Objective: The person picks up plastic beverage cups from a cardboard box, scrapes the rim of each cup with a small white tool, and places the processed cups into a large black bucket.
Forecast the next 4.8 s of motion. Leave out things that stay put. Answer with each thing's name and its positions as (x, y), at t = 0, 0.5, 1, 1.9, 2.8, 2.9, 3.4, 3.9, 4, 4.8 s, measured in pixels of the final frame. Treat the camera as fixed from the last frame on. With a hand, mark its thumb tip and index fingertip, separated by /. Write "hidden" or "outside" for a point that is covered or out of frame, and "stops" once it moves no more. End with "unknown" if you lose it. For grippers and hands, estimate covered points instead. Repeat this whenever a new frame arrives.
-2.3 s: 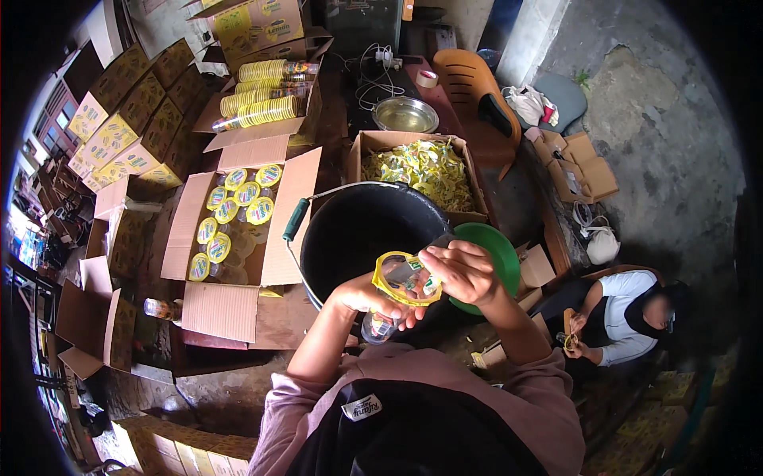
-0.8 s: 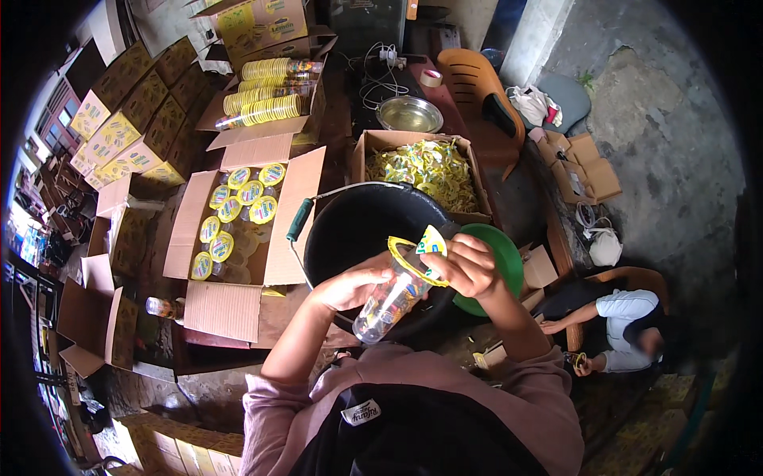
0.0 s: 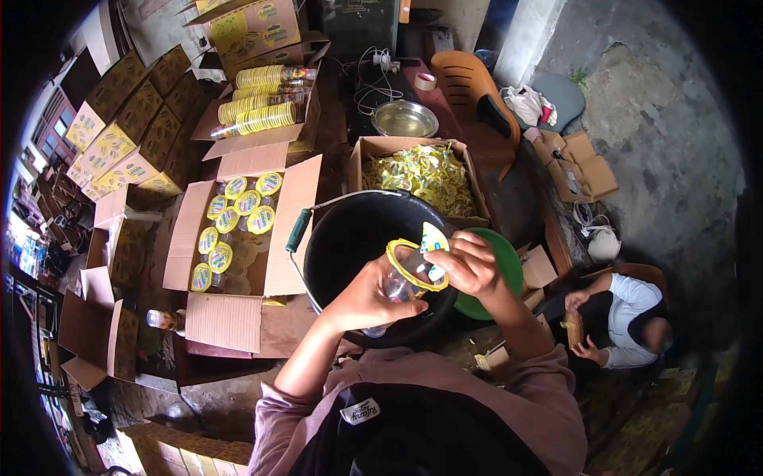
clear plastic cup with yellow rim: (402, 283) (404, 293) (403, 300) (401, 314) (384, 269) (380, 267) (386, 255) (377, 252) (376, 254) (378, 273)
yellow printed film lid: (434, 242) (437, 248) (441, 255) (445, 254) hidden hidden hidden hidden hidden hidden
small white scraper blade: (415, 258) (418, 268) (421, 274) (420, 273) (452, 176) (451, 176) (471, 179) (434, 239) (427, 247) (414, 269)
left hand: (422, 309)/(423, 265) (422, 321)/(434, 273) (407, 324)/(437, 296) (374, 315)/(439, 323) (401, 282)/(379, 252) (398, 281)/(376, 251) (398, 279)/(372, 242) (395, 280)/(364, 233) (394, 279)/(362, 232) (404, 291)/(371, 258)
right hand: (436, 260)/(430, 251) (434, 267)/(434, 259) (434, 272)/(436, 264) (439, 268)/(440, 261) (442, 180)/(446, 175) (443, 178)/(446, 174) (473, 176)/(476, 172) (436, 243)/(442, 236) (431, 255)/(438, 247) (414, 279)/(421, 272)

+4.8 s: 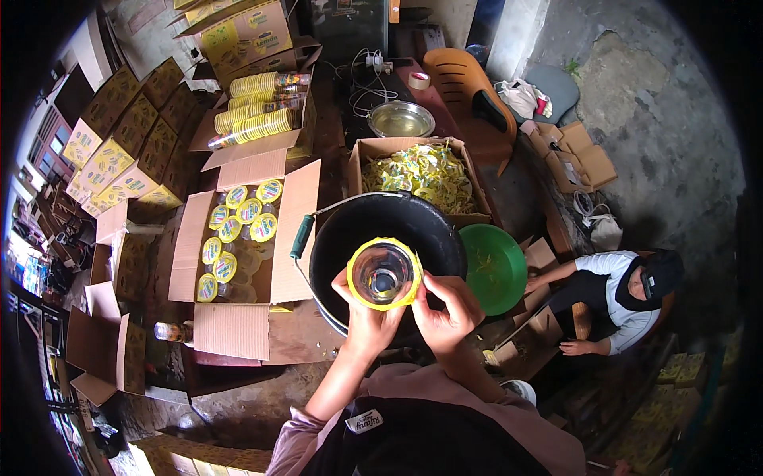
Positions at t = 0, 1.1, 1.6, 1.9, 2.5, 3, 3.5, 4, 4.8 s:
clear plastic cup with yellow rim: (384, 275) (395, 286) (403, 291) (405, 293) (399, 294) (403, 301) (406, 305) (410, 308) (408, 302)
small white scraper blade: (420, 269) (436, 285) (447, 282) (445, 284) (438, 287) (439, 281) stops
left hand: (411, 291)/(377, 260) (417, 309)/(387, 266) (424, 314)/(397, 269) (423, 316)/(400, 272) (420, 320)/(397, 279) (418, 328)/(403, 278) (419, 338)/(402, 280) (421, 346)/(412, 280) (423, 333)/(402, 270)
right hand: (420, 279)/(428, 272) (436, 293)/(444, 288) (442, 292)/(453, 287) (441, 294)/(451, 288) (436, 297)/(444, 290) (441, 293)/(447, 285) (444, 295)/(451, 287) (447, 291)/(453, 283) (438, 297)/(448, 291)

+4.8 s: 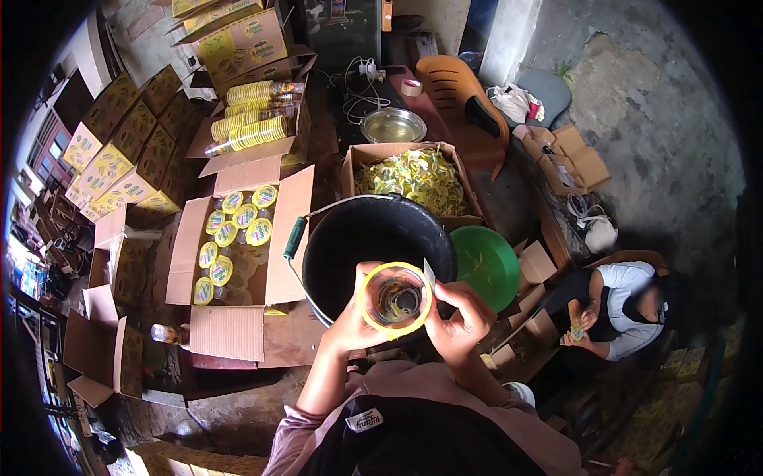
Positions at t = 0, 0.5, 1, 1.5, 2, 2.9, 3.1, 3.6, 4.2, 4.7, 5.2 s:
clear plastic cup with yellow rim: (397, 299) (398, 303) (395, 281) (402, 288) (400, 291) (395, 294) (396, 296) (392, 284) stops
small white scraper blade: (429, 276) (431, 277) (431, 269) (432, 266) (432, 269) (425, 270) (426, 272) (424, 262) (428, 265) stops
left hand: (413, 329)/(391, 267) (412, 335)/(400, 275) (410, 308)/(391, 257) (424, 316)/(398, 263) (420, 322)/(395, 266) (411, 329)/(396, 271) (408, 333)/(395, 271) (419, 308)/(387, 263) (416, 306)/(389, 260) (412, 310)/(387, 263) (414, 313)/(392, 264)
right hand: (425, 292)/(434, 285) (432, 288)/(438, 281) (435, 281)/(440, 276) (436, 278)/(442, 271) (433, 283)/(439, 274) (430, 285)/(436, 276) (430, 287)/(435, 279) (426, 279)/(433, 268) (428, 279)/(437, 272) stops

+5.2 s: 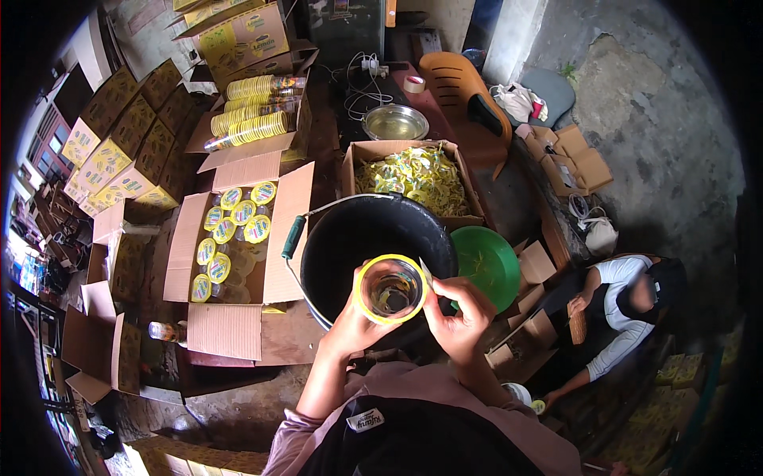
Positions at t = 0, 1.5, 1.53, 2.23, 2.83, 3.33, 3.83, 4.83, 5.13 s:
clear plastic cup with yellow rim: (390, 289) (391, 281) (391, 281) (380, 276) (381, 280) (382, 288) (389, 292) (395, 300) (390, 295)
left hand: (413, 317)/(392, 267) (418, 305)/(387, 258) (418, 305)/(386, 258) (410, 299)/(365, 251) (406, 304)/(374, 259) (405, 313)/(379, 267) (408, 313)/(388, 273) (409, 332)/(391, 275) (412, 328)/(388, 268)

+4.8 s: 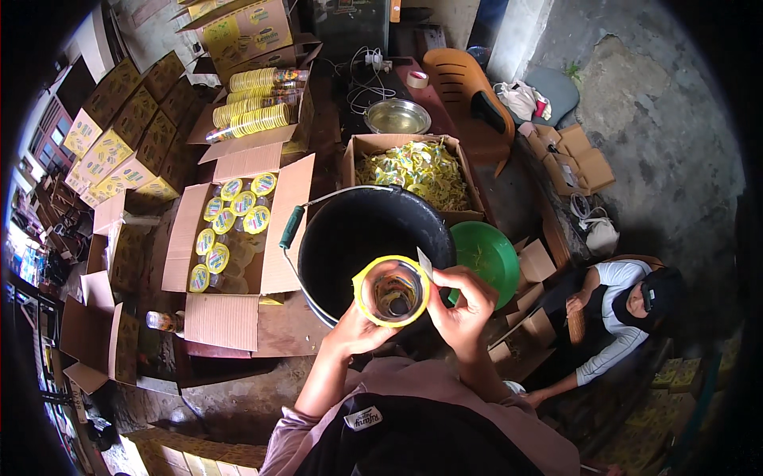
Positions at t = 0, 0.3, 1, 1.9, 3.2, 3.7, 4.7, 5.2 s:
clear plastic cup with yellow rim: (392, 292) (387, 286) (378, 273) (372, 280) (372, 286) (381, 289) (422, 290) (421, 283)
small white scraper blade: (426, 264) (428, 258) (416, 264) (412, 269) (404, 268) (427, 263) (454, 265) (457, 263)
left hand: (406, 324)/(389, 266) (408, 320)/(386, 259) (399, 303)/(372, 248) (402, 309)/(365, 254) (399, 319)/(369, 260) (396, 321)/(377, 257) (441, 314)/(419, 267) (445, 310)/(411, 256)
right hand: (428, 281)/(435, 271) (428, 275)/(436, 266) (417, 282)/(425, 276) (411, 286)/(421, 281) (404, 287)/(412, 280) (427, 279)/(435, 274) (458, 280)/(465, 272) (460, 282)/(470, 271)

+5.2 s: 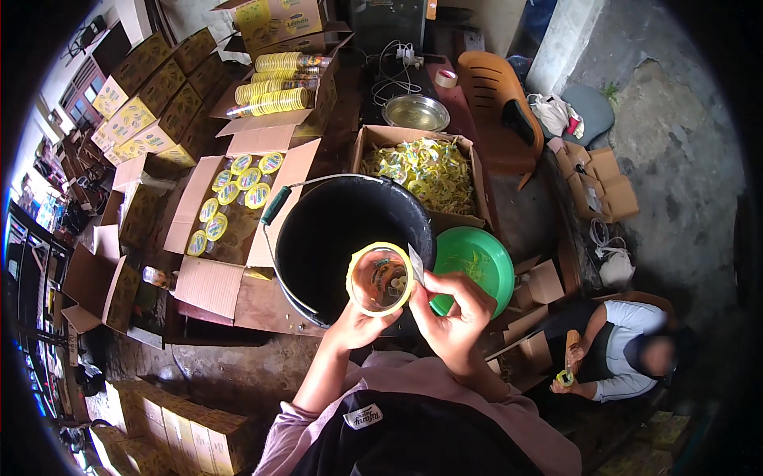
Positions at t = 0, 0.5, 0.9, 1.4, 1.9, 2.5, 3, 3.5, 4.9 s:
clear plastic cup with yellow rim: (383, 280) (370, 269) (362, 275) (349, 283) (346, 283) (341, 279) (347, 267) (311, 251) (314, 249)
small white scraper blade: (416, 264) (404, 262) (392, 257) (385, 260) (371, 259) (393, 244) (505, 254) (459, 290) (457, 299)
left hand: (401, 312)/(379, 250) (388, 303)/(371, 242) (384, 307)/(366, 250) (368, 318)/(351, 257) (363, 314)/(354, 257) (351, 310)/(349, 249) (362, 282)/(345, 244) (320, 252)/(291, 228) (328, 253)/(307, 227)
right hand: (417, 285)/(427, 274) (403, 282)/(412, 274) (391, 277)/(398, 269) (385, 277)/(391, 267) (376, 276)/(379, 267) (393, 263)/(400, 254) (505, 255)/(511, 249) (456, 284)/(462, 276) (455, 295)/(461, 291)

